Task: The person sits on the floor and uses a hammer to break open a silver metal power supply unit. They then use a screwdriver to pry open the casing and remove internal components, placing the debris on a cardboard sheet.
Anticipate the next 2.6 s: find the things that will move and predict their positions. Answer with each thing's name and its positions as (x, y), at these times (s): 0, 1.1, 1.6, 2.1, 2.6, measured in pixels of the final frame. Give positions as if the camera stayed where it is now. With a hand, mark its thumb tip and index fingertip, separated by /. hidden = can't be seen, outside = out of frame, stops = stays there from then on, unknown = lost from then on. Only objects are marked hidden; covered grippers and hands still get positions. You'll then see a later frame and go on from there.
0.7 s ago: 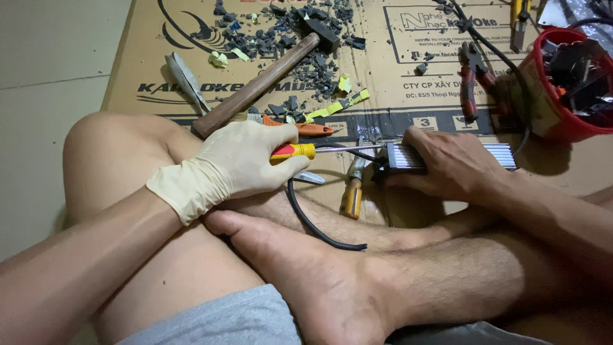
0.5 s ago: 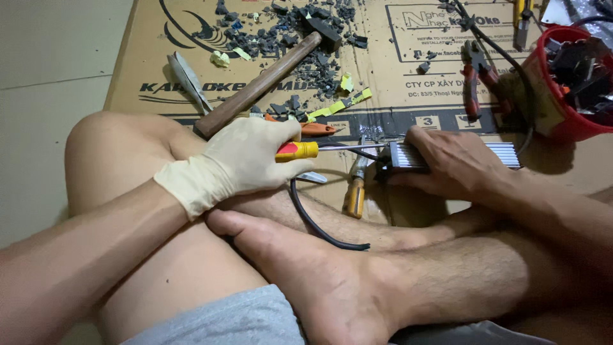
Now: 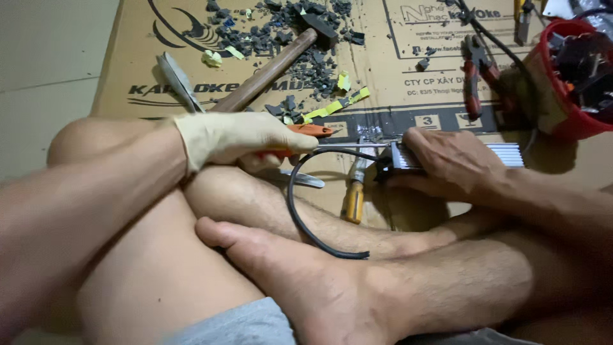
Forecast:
red and yellow screwdriver: (300, 148) (302, 141) (304, 131) (307, 135) (305, 128)
left hand: (321, 145)/(297, 154) (314, 130)/(301, 145) (297, 139)/(299, 119) (304, 144)/(300, 134) (284, 141)/(281, 116)

